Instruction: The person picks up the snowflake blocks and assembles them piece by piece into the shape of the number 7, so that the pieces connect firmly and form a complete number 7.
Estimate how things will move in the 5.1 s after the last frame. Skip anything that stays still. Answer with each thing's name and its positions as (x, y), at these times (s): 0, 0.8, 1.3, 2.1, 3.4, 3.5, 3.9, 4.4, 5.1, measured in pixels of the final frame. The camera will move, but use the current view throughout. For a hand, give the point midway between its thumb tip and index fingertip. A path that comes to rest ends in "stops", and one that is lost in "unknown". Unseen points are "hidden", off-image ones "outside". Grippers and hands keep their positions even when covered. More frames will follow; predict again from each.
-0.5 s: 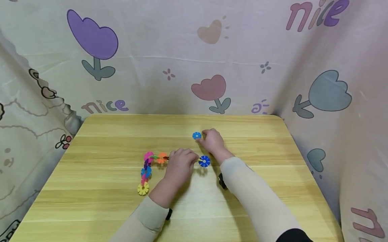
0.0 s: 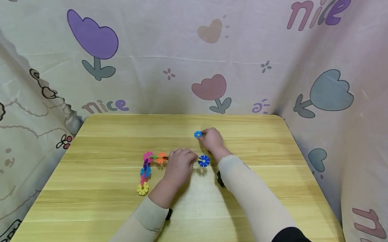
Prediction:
light blue snowflake block piece: (198, 134) (205, 134) (210, 139) (214, 150) (214, 158) (214, 158) (214, 159) (215, 161) (214, 167)
right hand: (196, 135) (205, 137) (210, 140) (214, 153) (213, 161) (213, 161) (214, 161) (213, 164) (204, 168)

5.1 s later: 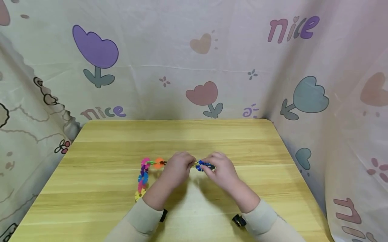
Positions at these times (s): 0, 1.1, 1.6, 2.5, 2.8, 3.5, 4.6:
light blue snowflake block piece: (207, 165) hidden hidden (217, 203) (220, 208) (213, 226) (213, 225)
multicolored snowflake block chain: (159, 163) (184, 160) (183, 156) (190, 156) (195, 158) (203, 161) (205, 165)
left hand: (190, 164) (178, 158) (173, 152) (163, 153) (169, 153) (174, 151) (180, 154)
right hand: (197, 166) (200, 166) (197, 171) (196, 174) (198, 172) (204, 175) (204, 176)

